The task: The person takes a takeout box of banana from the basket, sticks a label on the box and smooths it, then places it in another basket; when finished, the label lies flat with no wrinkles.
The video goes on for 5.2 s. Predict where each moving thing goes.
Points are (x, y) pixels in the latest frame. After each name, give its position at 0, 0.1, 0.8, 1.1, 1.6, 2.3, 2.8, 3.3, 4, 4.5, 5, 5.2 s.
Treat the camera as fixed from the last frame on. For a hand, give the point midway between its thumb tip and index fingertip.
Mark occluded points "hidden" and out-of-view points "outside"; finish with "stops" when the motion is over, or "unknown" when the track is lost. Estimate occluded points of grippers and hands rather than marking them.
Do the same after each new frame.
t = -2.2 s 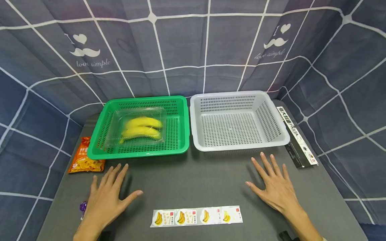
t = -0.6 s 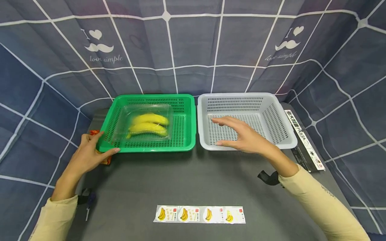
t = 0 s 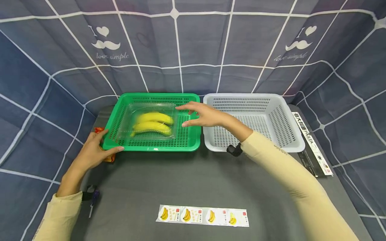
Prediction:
clear plastic box of bananas: (149, 123) (149, 123) (149, 123) (149, 123) (148, 121) (149, 119) (150, 117) (155, 112) (167, 119) (184, 143) (201, 163) (205, 173)
right hand: (177, 117) (173, 114) (165, 111) (163, 108) (163, 113) (163, 108) (164, 104) (173, 98) (190, 104) (209, 124) (227, 145) (232, 155)

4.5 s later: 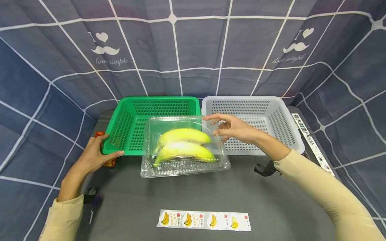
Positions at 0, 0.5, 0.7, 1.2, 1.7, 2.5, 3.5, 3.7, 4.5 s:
clear plastic box of bananas: (183, 147) (200, 166) (205, 176) (211, 192) (209, 184) stops
left hand: (110, 144) (110, 143) (110, 144) (111, 143) (111, 142) (113, 143) (165, 231) (166, 232) (169, 232)
right hand: (208, 127) (226, 148) (231, 157) (236, 177) (230, 172) (228, 168) (228, 167) (229, 166) (232, 171)

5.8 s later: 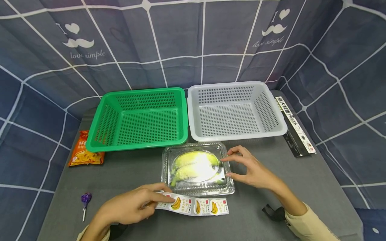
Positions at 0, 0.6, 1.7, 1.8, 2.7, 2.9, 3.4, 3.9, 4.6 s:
white strip of banana labels: (194, 206) (192, 182) (201, 137) (200, 136) (201, 137) (201, 137) (201, 136) (211, 133) (212, 130)
banana sticker label: (201, 207) (201, 190) (203, 149) (202, 149) (204, 147) (204, 148) (205, 148) (196, 152) (195, 166)
left hand: (164, 206) (172, 166) (189, 163) (190, 162) (192, 157) (193, 156) (194, 157) (183, 160) (188, 172)
right hand: (223, 171) (201, 188) (206, 146) (205, 147) (204, 144) (204, 143) (205, 143) (216, 141) (216, 137)

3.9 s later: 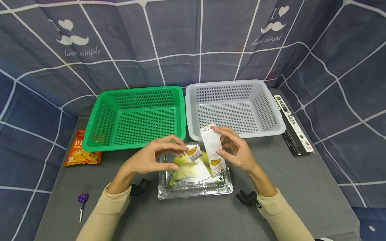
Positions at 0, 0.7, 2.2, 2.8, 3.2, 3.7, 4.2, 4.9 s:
white strip of banana labels: (209, 133) (210, 129) (212, 130) (203, 147) (201, 160) (198, 172) (196, 173) (189, 175)
banana sticker label: (194, 153) (192, 167) (194, 166) stops
left hand: (180, 161) (186, 172) (193, 178) (185, 161) (180, 162) (179, 178) (173, 177) (161, 185)
right hand: (214, 141) (214, 137) (217, 139) (211, 153) (209, 162) (206, 171) (209, 166) (216, 170)

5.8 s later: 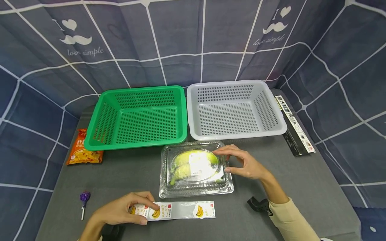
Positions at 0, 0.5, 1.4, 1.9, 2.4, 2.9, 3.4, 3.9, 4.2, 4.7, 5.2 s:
clear plastic box of bananas: (195, 168) (195, 168) (195, 168) (195, 170) (193, 172) (191, 176) (190, 159) (195, 139) (199, 128) (216, 107) (227, 107)
banana sticker label: (198, 163) (198, 163) (198, 163) (196, 165) (194, 168) (193, 171) (192, 154) (197, 134) (202, 122) (219, 101) (232, 101)
left hand: (149, 217) (148, 195) (164, 167) (165, 168) (164, 169) (157, 172) (151, 156) (158, 135) (165, 122) (186, 101) (204, 99)
right hand: (220, 163) (229, 158) (267, 123) stops

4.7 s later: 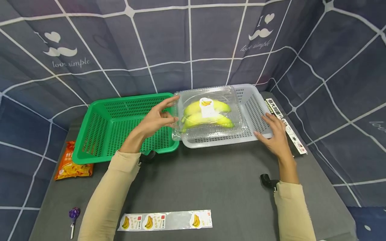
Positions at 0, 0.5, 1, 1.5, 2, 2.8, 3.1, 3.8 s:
clear plastic box of bananas: (206, 113) (218, 113) (217, 114) (219, 116) (218, 118) stops
banana sticker label: (207, 107) (221, 107) (222, 110) (225, 112) (222, 112) stops
left hand: (176, 108) (194, 105) (198, 107) (203, 110) (199, 114) (198, 117) (198, 117) (184, 123)

